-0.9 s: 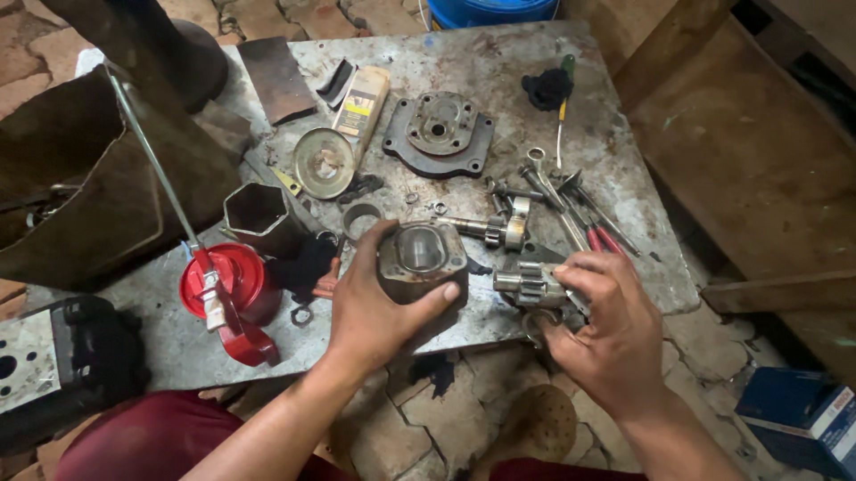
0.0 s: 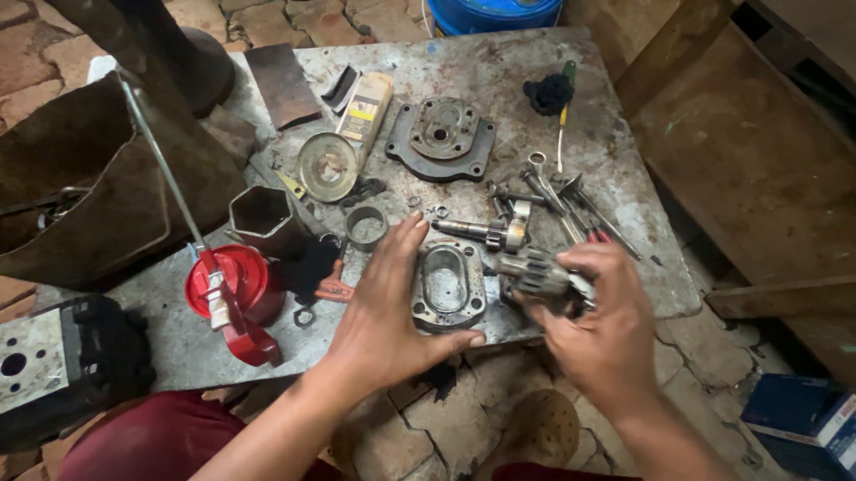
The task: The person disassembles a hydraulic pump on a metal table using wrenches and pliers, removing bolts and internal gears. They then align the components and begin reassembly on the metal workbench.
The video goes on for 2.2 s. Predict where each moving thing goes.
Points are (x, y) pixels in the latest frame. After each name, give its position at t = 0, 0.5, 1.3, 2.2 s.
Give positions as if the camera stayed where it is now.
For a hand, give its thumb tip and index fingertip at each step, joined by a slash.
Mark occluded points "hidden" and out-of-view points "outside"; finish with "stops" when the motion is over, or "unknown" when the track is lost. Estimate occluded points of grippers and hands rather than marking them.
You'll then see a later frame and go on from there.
steel gear with short shaft: (534, 274) (401, 275) (367, 272) (361, 280)
silver bearing block: (578, 289) (443, 286) (505, 282) (431, 270)
left hand: (473, 336)/(414, 221) (387, 259)/(401, 256) (356, 254)/(362, 259) (332, 259)/(378, 240)
right hand: (523, 298)/(564, 261) (401, 298)/(418, 261) (488, 298)/(488, 277) (429, 292)/(404, 239)

